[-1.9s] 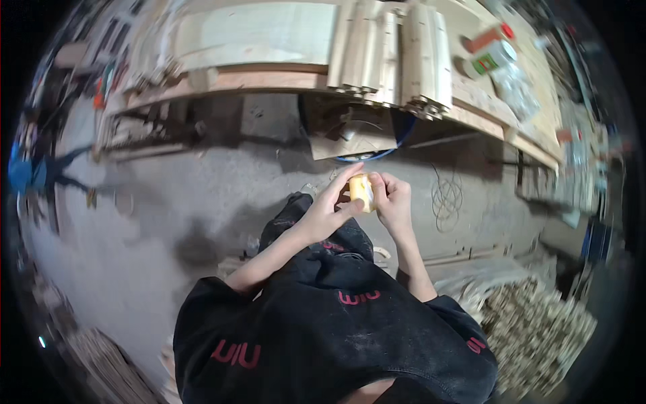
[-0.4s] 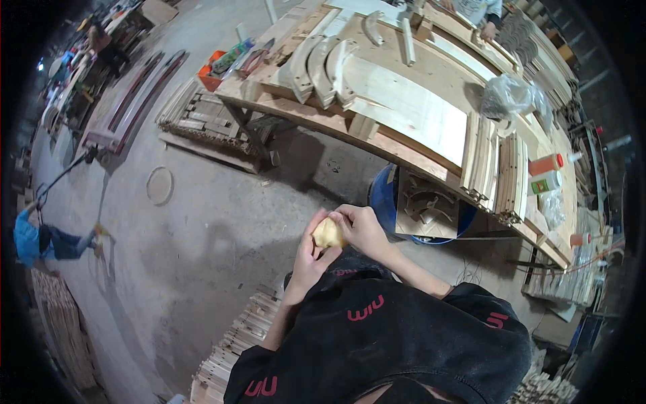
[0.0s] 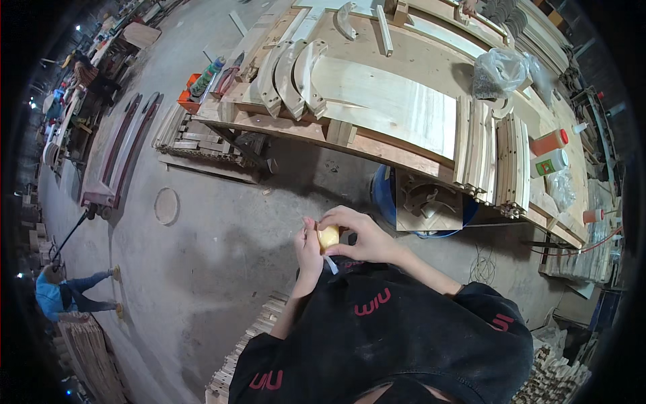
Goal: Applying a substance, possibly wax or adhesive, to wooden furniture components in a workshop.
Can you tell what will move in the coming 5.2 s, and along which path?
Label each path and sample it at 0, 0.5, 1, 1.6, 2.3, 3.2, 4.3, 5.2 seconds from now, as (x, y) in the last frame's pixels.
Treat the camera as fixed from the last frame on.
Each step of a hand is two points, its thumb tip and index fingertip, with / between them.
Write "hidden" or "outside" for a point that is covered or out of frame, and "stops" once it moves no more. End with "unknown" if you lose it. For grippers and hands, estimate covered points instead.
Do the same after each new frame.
small knotted plastic bag of yellow paste: (328, 238) (359, 216) (375, 217) (366, 218) (346, 206) (329, 224) (336, 190) (319, 202)
left hand: (306, 219)/(323, 228) (361, 216)/(356, 206) (363, 206)/(369, 202) (346, 196)/(366, 210) (337, 198)/(343, 199) (309, 205)/(328, 216) (334, 215)/(322, 191) (295, 196)/(299, 167)
right hand: (331, 244)/(326, 224) (368, 197)/(378, 196) (379, 205)/(379, 202) (369, 224)/(368, 202) (356, 215)/(354, 184) (340, 231)/(332, 203) (342, 184)/(344, 186) (299, 199)/(287, 170)

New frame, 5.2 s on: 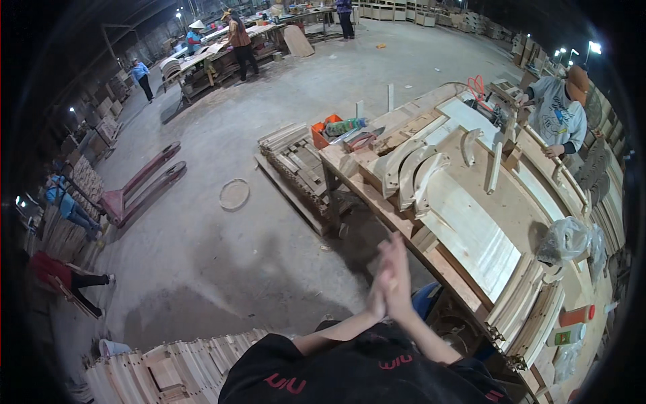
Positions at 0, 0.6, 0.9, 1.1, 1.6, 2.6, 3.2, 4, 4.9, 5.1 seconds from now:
small knotted plastic bag of yellow paste: (392, 282) (399, 276) (427, 297) (407, 284) (428, 283) (433, 293) (435, 287) (434, 284) (344, 296) (332, 282)
left hand: (377, 267)/(389, 248) (394, 264)/(399, 222) (423, 294)/(427, 253) (408, 279)/(413, 238) (414, 297)/(418, 256) (432, 305)/(431, 249) (446, 295)/(437, 235) (411, 306)/(412, 276) (328, 296)/(337, 278) (338, 289)/(341, 277)
right hand: (385, 270)/(386, 246) (409, 288)/(408, 252) (431, 267)/(422, 237) (430, 278)/(424, 240) (457, 268)/(437, 227) (451, 281)/(457, 236) (418, 296)/(421, 264) (439, 274)/(435, 266) (355, 300)/(354, 293) (345, 288)/(344, 276)

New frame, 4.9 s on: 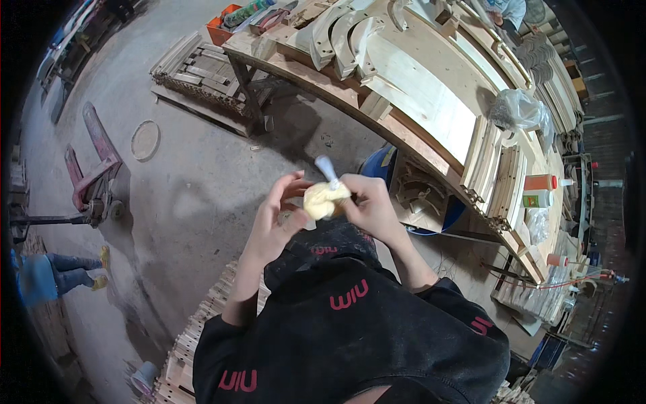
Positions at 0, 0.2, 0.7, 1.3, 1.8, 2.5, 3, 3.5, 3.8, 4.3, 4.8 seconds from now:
small knotted plastic bag of yellow paste: (322, 200) (299, 188) (298, 101) (335, 26) (303, 13) (222, 60) (212, 70) (217, 70) (221, 68) (234, 69) (282, 52)
snap-off utility knife blade: hidden hidden hidden hidden hidden hidden hidden hidden (264, 15) (287, 3) (370, 11)
left hand: (307, 209)/(303, 179) (310, 193)/(304, 176) (322, 126)/(324, 101) (334, 22)/(340, 38) outside/(311, 15) (220, 50)/(232, 53) (208, 62)/(220, 62) (210, 60)/(223, 62) (214, 58)/(227, 60) (228, 58)/(239, 60) (294, 43)/(294, 47)
right hand: (335, 199)/(331, 191) (319, 189)/(311, 174) (309, 97)/(300, 95) (341, 3)/(330, 16) outside (259, 11)/(256, 10) (271, 20)/(265, 20) (268, 7)/(267, 2) (273, 11)/(273, 9) (295, 7)/(294, 8) (364, 19)/(360, 18)

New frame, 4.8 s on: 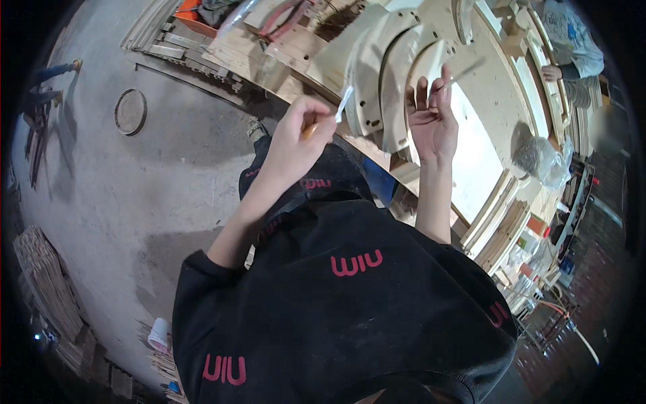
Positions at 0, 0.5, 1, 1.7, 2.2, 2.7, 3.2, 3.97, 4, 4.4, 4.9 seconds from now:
small knotted plastic bag of yellow paste: (310, 131) (339, 104) (331, 114) (333, 111) (344, 92) (346, 93) (345, 94) (305, 169) (304, 170) (299, 187) (355, 189)
snap-off utility knife blade: (460, 75) (415, 106) (378, 102) (374, 101) (371, 99) (365, 92) (358, 85) hidden hidden hidden (406, 103)
left hand: (330, 116)/(328, 118) (360, 106)/(346, 101) (358, 100)/(348, 101) (356, 99)/(352, 98) (360, 98)/(353, 93) (360, 98)/(352, 91) (358, 98)/(350, 93) (341, 158)/(341, 160) (338, 160)/(338, 163) (340, 182)/(338, 188) (404, 197)/(390, 209)
right hand: (447, 92)/(439, 74) (411, 111)/(409, 108) (387, 115)/(387, 106) (384, 113)/(379, 99) (382, 114)/(376, 103) (380, 109)/(373, 98) (373, 97)/(370, 87) (369, 152)/(358, 129) (368, 153)/(357, 130) (378, 162)/(362, 156) (461, 166)/(443, 161)

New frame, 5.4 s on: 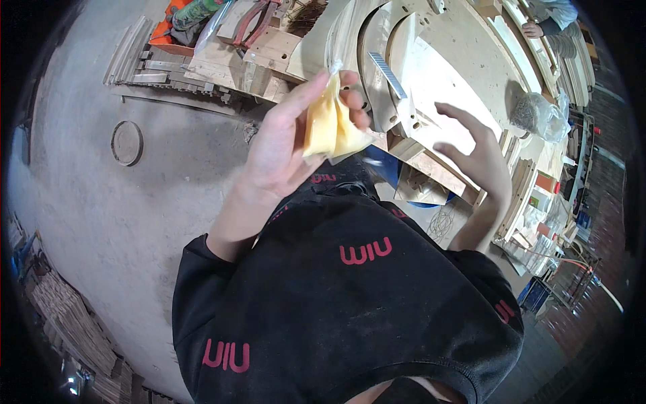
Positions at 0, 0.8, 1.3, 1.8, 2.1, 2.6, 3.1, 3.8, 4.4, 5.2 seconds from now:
small knotted plastic bag of yellow paste: (332, 126) (350, 134) (331, 159) (322, 190) (332, 190) (318, 191) (318, 190) (328, 171) (302, 169) (334, 168)
left hand: (317, 73)/(355, 82) (376, 165)/(362, 108) (359, 160)/(338, 133) (341, 185)/(325, 160) (352, 198)/(335, 171) (330, 180)/(323, 147) (327, 182)/(320, 162) (304, 164)/(300, 149) (321, 158)/(317, 137) (312, 165)/(312, 144)
right hand: (433, 155)/(436, 112) (373, 123)/(372, 122) (360, 147)/(361, 127) (351, 174)/(360, 170) (371, 181)/(386, 182) (370, 173)/(366, 160) (364, 168)/(365, 165) (364, 135)/(374, 135) (360, 139)/(365, 140) (375, 141)/(383, 133)

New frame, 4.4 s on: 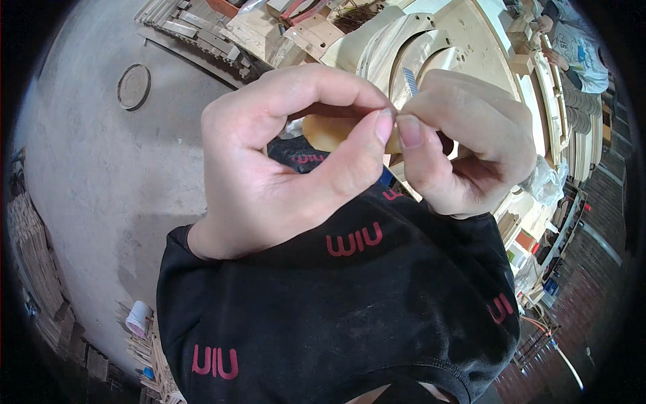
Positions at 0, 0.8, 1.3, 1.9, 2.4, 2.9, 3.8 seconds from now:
small knotted plastic bag of yellow paste: (343, 132) (377, 141) (346, 145) (331, 150) (369, 172) (342, 172) (357, 171)
left hand: (370, 125)/(368, 106) (356, 130)/(357, 114) (381, 148)/(375, 133) (371, 161)/(366, 142) (347, 157)/(339, 142) (370, 179)/(367, 150) (364, 186)/(375, 163)
right hand: (411, 121)/(413, 125) (433, 122)/(432, 123) (415, 144)/(420, 134) (416, 148)/(419, 142) (433, 151)/(434, 147) (420, 164)/(424, 160) (414, 163)/(419, 160)

